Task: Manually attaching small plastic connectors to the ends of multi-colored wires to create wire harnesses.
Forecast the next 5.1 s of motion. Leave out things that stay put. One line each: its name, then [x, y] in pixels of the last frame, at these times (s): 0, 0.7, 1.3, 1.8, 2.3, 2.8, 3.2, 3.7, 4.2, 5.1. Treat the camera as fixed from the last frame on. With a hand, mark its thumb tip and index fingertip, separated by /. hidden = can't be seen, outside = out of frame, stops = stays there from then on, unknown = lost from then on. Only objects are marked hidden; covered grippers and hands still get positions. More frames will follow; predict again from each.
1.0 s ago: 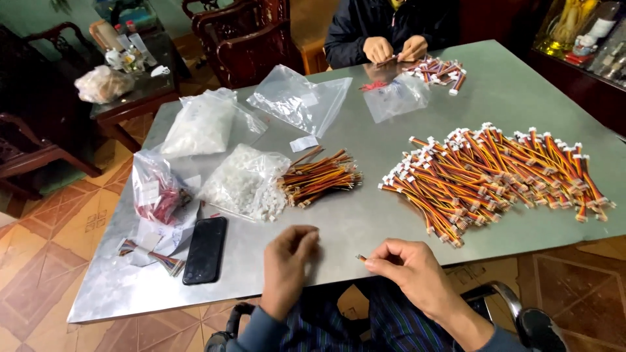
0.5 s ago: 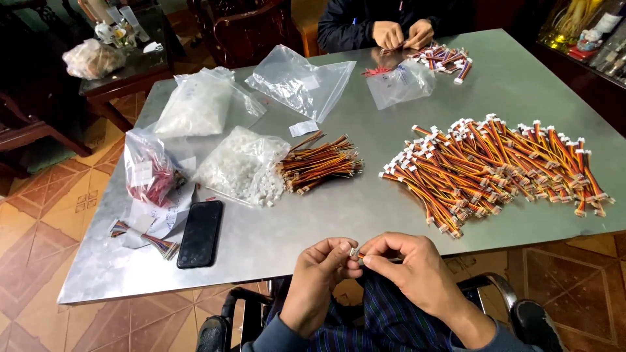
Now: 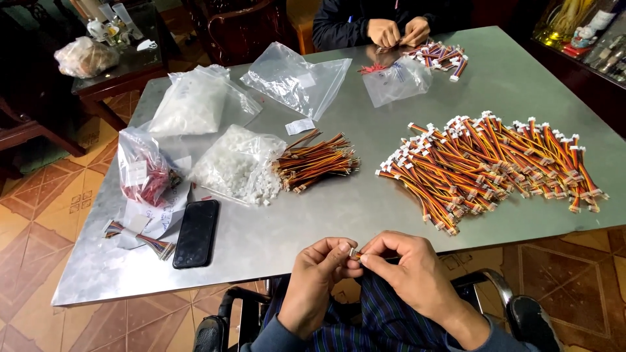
right hand: [365, 255]/[366, 268] [368, 259]/[373, 270] [364, 258]/[367, 264] [365, 259]/[366, 265] [362, 256]/[365, 267] [361, 253]/[364, 263] [362, 254]/[362, 264] [358, 254]/[358, 260] [357, 254]/[356, 264] [351, 250]/[354, 261]

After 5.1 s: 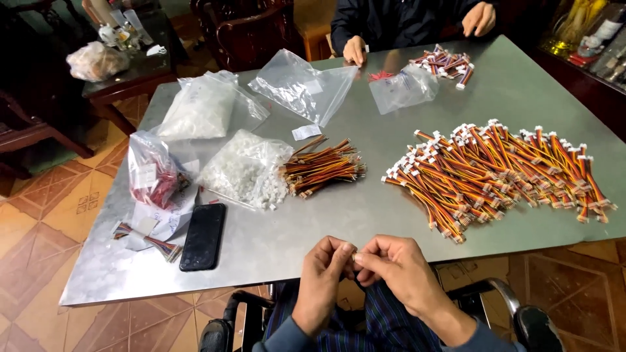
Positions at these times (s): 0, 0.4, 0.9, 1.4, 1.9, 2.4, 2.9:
orange, red and black wire set: [354, 260] [404, 189] [392, 188] hidden hidden hidden hidden
orange and red wire set: hidden hidden hidden [340, 191] [348, 214] [339, 222] [350, 216]
left hand: [349, 244]/[351, 256] [315, 191]/[314, 177] [309, 184]/[309, 197] [339, 211]/[330, 201] [343, 239]/[334, 229] [339, 235]/[324, 223] [342, 255]/[338, 238]
right hand: [356, 255]/[359, 266] [398, 193]/[407, 173] [392, 201]/[393, 182] [365, 209]/[358, 216] [364, 207]/[359, 199] [377, 199]/[369, 210] [350, 172]/[345, 157]

